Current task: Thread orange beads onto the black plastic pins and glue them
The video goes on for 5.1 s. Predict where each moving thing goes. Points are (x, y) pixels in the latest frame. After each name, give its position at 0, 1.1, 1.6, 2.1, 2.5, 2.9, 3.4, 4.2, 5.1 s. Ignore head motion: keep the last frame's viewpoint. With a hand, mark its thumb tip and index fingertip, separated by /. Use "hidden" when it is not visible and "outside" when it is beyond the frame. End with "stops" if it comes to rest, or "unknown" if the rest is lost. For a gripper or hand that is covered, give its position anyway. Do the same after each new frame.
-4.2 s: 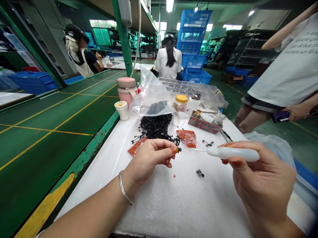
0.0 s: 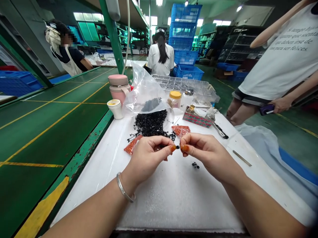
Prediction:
right hand: (180, 146)/(182, 151) (181, 147)/(183, 152) (181, 148)/(182, 153) (179, 150)/(179, 150) (180, 152)/(178, 151) (180, 149)/(179, 150) (181, 147)/(178, 149) (180, 150)/(178, 141) (180, 149)/(179, 151)

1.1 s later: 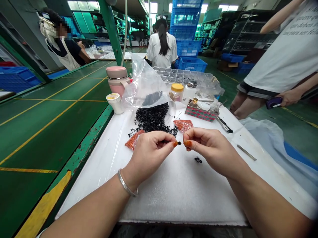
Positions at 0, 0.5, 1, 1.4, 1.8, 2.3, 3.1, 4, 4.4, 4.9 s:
left hand: (176, 143)/(179, 146) (176, 144)/(180, 147) (177, 144)/(180, 148) (179, 146)/(183, 147) (183, 146)/(184, 147) (182, 144)/(183, 147) (179, 141)/(181, 143) (183, 146)/(183, 146) (183, 145)/(183, 146) (182, 142)/(181, 143)
right hand: (183, 141)/(185, 146) (184, 142)/(184, 147) (181, 144)/(181, 144) (182, 146)/(180, 146) (183, 143)/(182, 144) (183, 141)/(180, 144) (182, 144)/(181, 136) (183, 143)/(182, 145) (184, 143)/(183, 145) (188, 148)/(182, 141)

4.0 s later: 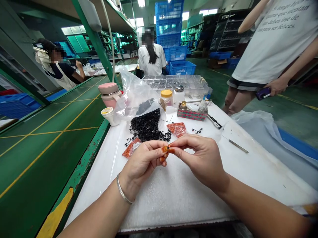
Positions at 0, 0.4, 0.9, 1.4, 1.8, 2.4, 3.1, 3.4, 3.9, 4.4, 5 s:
white glue bottle with thin nozzle: (220, 138) (220, 138) (220, 138) (220, 138) (220, 138) (220, 138) (220, 138) (220, 138) hidden hidden (229, 130)
black plastic pin: (168, 148) (168, 148) (167, 146) (168, 145) (169, 145) (170, 142) (169, 148) (167, 152) (164, 157) (165, 146) (157, 144)
left hand: (171, 150)/(172, 150) (170, 149)/(171, 149) (168, 146)/(169, 147) (168, 146)/(170, 149) (169, 147)/(171, 149) (165, 144)/(166, 139) (169, 148)/(170, 145) (167, 146)/(169, 145) (168, 148)/(169, 147) (167, 147)/(169, 143) (161, 144)/(158, 141)
right hand: (170, 147)/(169, 149) (171, 147)/(170, 149) (175, 151)/(167, 146) (173, 147)/(169, 144) (174, 147)/(170, 147) (176, 142)/(176, 139) (171, 149)/(171, 153) (173, 148)/(171, 149) (179, 139)/(178, 141) (179, 139)/(177, 141) (239, 121)/(240, 117)

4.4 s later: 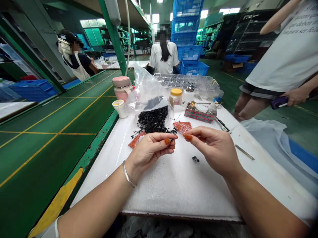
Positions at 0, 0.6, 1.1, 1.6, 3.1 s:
white glue bottle with thin nozzle: hidden (238, 133) (229, 139) hidden hidden
black plastic pin: (171, 140) (165, 137) (168, 138) (166, 135) (169, 137)
left hand: (174, 141)/(176, 138) (168, 137)/(166, 134) (170, 139)/(168, 136) (168, 136)/(166, 132) (170, 138)/(169, 136)
right hand: (186, 136)/(184, 137) (250, 124)/(252, 120) (216, 135)/(213, 128) unknown

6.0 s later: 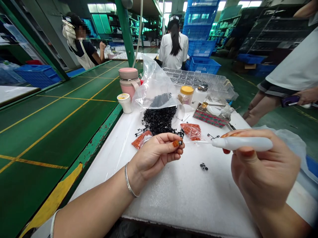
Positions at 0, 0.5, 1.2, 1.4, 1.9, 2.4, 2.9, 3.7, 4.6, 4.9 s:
white glue bottle with thin nozzle: (243, 143) (243, 144) (223, 144) (228, 144) stops
black plastic pin: (181, 143) (181, 142) (140, 113) (120, 104) (135, 105) (138, 108) (160, 126) (172, 137) (177, 142) (178, 143)
small orange bead: hidden hidden hidden hidden hidden hidden (173, 153) (183, 146) (187, 146) (188, 144)
left hand: (181, 144)/(181, 141) (182, 144)/(181, 141) (144, 116)/(139, 112) (125, 106)/(120, 101) (132, 109)/(131, 99) (137, 112)/(135, 105) (161, 129)/(159, 123) (172, 138)/(172, 134) (180, 144)/(178, 141) (180, 143)/(179, 141)
right hand: (240, 146)/(235, 138) (238, 145)/(231, 137) (219, 146)/(219, 140) (226, 151)/(236, 137) (150, 156)/(147, 158) (153, 157)/(153, 160) (172, 154)/(178, 154) (183, 146)/(183, 145) (186, 147)/(187, 148) (187, 145)/(188, 147)

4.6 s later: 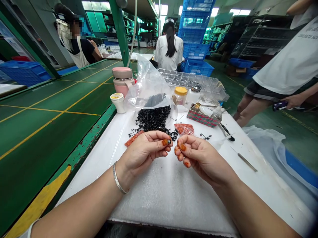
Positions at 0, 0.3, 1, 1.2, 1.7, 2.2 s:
black plastic pin: (169, 141) (170, 142) (171, 142) (172, 144) (175, 148) (173, 144)
small orange bead: (179, 145) (179, 143) (181, 143) (181, 144) (181, 145) (183, 139)
left hand: (171, 143)/(170, 141) (172, 142)/(171, 141) (173, 144)/(172, 141) (174, 145)/(173, 143) (177, 147)/(176, 146) (175, 144)/(174, 142)
right hand: (178, 146)/(179, 147) (179, 144)/(180, 146) (181, 145)/(179, 141) (181, 146)/(181, 144) (180, 146)/(181, 146) (184, 140)/(184, 141)

